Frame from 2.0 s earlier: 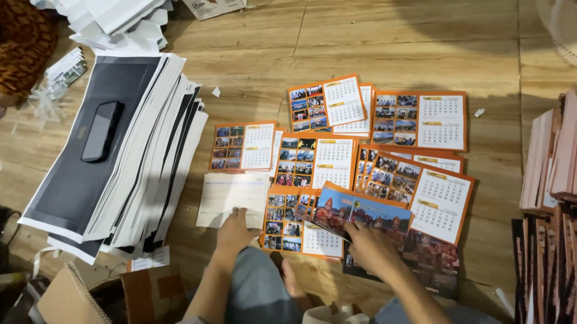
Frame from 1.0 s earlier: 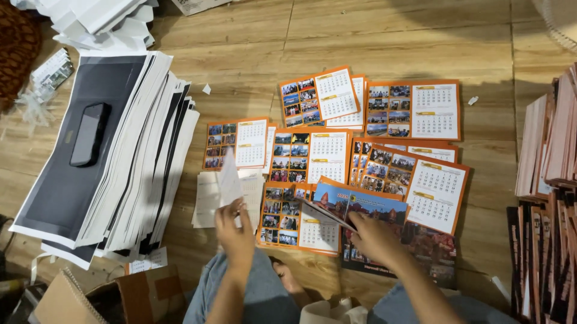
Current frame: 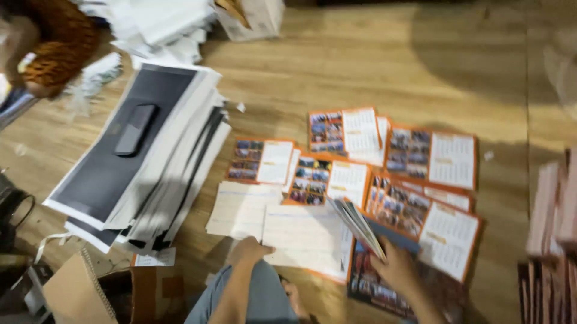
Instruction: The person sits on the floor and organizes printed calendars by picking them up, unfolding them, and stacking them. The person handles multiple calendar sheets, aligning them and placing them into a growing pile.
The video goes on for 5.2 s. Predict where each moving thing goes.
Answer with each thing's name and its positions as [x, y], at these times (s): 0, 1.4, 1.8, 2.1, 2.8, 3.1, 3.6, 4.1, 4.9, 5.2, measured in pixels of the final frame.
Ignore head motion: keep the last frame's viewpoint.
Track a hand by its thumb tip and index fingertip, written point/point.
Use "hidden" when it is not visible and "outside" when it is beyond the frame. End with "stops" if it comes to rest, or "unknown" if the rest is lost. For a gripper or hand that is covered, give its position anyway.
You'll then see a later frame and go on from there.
calendar set with blue temple cover: [359, 229] [343, 278] [342, 275] [350, 270] [361, 259] [427, 256] [489, 266] [411, 252] [400, 242] [401, 242]
orange calendar page with dark photos: [328, 182] [328, 182] [328, 182] [328, 182] [328, 182] [328, 182] [362, 178] [343, 181] [324, 185] [324, 185]
left hand: [275, 249]/[255, 250] [315, 256]/[298, 238] [314, 258]/[316, 245] [320, 262]/[318, 245] [303, 243]/[306, 226] [321, 226]/[320, 210] [317, 210]/[319, 202] [336, 209]/[326, 191] [339, 169]/[338, 149] [357, 159]/[349, 144]
right hand: [372, 257]/[374, 240] [385, 274]/[405, 263] [384, 280]/[399, 277] [373, 283]/[417, 285] [390, 273]/[397, 261] [464, 265]/[461, 254] [475, 262]/[484, 248] [459, 263]/[457, 258] [441, 251]/[440, 254] [438, 246]/[433, 253]

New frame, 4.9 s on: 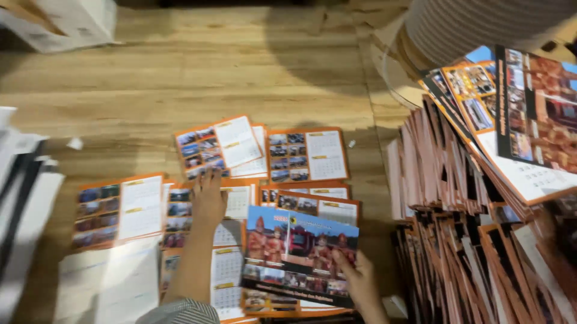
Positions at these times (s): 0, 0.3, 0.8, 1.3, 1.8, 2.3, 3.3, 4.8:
calendar set with blue temple cover: [300, 257] [303, 256] [302, 249] [269, 299] [262, 298] [344, 302] [233, 278] [256, 262]
orange calendar page with blue and red photos: [218, 148] [225, 149] [231, 155] stops
left hand: [225, 193]/[218, 171] [241, 177]/[229, 162] [230, 215]/[237, 214] outside/[209, 321] [211, 323]/[213, 310] [218, 314]/[220, 297] [211, 287]/[225, 279] [222, 281]/[210, 283]
right hand: [336, 253]/[337, 255] [334, 248]/[332, 254] [332, 243]/[356, 241] [306, 294]/[305, 287] [297, 301]/[293, 295] outside outside/[262, 282] [462, 133]/[527, 136]

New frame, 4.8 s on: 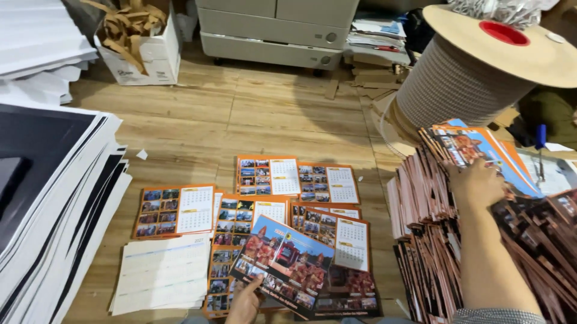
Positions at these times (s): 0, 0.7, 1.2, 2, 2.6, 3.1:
calendar set with blue temple cover: [282, 265] [283, 256] [481, 146] [481, 159] stops
left hand: [260, 274]/[242, 282] [259, 277]/[257, 291] [255, 273]/[263, 262] [259, 275]/[266, 266] [272, 281]/[273, 283] [270, 288]/[272, 284]
right hand: [445, 162]/[480, 166] [315, 295]/[317, 290] [470, 183]/[473, 181] [390, 244]/[399, 243] [344, 284]/[349, 263] [350, 281]/[355, 261]

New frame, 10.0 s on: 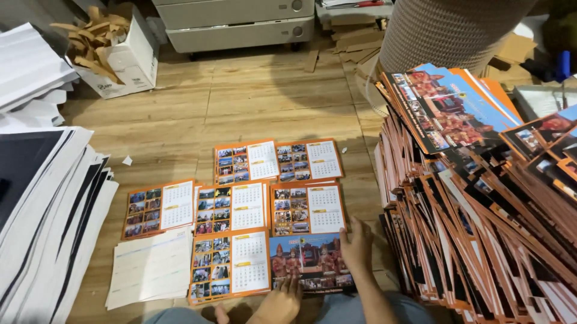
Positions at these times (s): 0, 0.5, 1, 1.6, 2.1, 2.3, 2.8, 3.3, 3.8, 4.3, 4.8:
calendar set with blue temple cover: [311, 263] [312, 267] [310, 154] [318, 201] [322, 219] [325, 223] [327, 214] [327, 213] [326, 216] [340, 215] [282, 273]
orange calendar page with grey photos: [308, 161] [308, 161] [308, 161] [308, 161] [308, 161] [308, 161] [308, 161] [318, 149] [319, 147] [295, 195] [292, 250]
left hand: [296, 297]/[301, 281] [291, 294]/[289, 294] [291, 204]/[301, 189] [294, 223]/[298, 217] [326, 232]/[333, 231] [310, 192]/[323, 185] [294, 190]/[295, 182] [288, 183]/[293, 171] [291, 178]/[296, 176] [249, 245]/[253, 247] [264, 291]/[264, 289]
right hand: [342, 230]/[349, 218] [354, 224]/[353, 219] [371, 218]/[368, 213] [349, 215]/[350, 208] [334, 234]/[328, 232] [331, 245]/[322, 232] [325, 233]/[325, 230] [323, 232]/[325, 222] [322, 234]/[322, 225] [335, 225]/[337, 227] [285, 300]/[286, 283]

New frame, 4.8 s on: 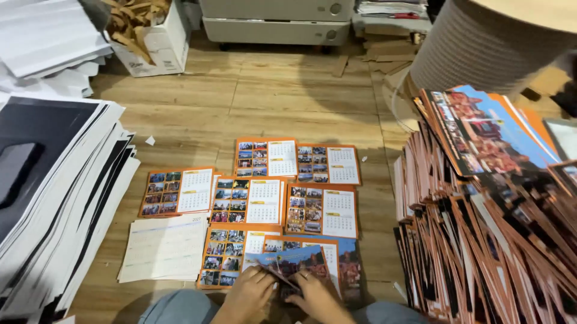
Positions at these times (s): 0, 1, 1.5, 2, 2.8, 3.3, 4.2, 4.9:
orange calendar page with dark photos: [247, 201] [247, 201] [247, 201] [247, 201] [248, 200] [253, 202] [265, 200] [315, 214]
calendar set with blue temple cover: [293, 268] [364, 239] [282, 276] [286, 271] [335, 231] [358, 214] [380, 207] [311, 229]
orange calendar page with group photos: [236, 257] [240, 257] [283, 259] [294, 254] hidden hidden hidden hidden
left hand: [275, 283]/[274, 281] [241, 272]/[242, 260] [278, 305]/[288, 300] [272, 285]/[268, 280] [280, 219]/[247, 198] [255, 223]/[261, 213] [255, 214]/[260, 224] [303, 190]/[300, 193]
right hand: [292, 294]/[295, 278] [363, 257]/[368, 259] [306, 293]/[290, 280] [296, 297]/[295, 281] [331, 247]/[334, 241] [355, 226]/[361, 226] [366, 224]/[366, 223] [318, 255]/[314, 243]

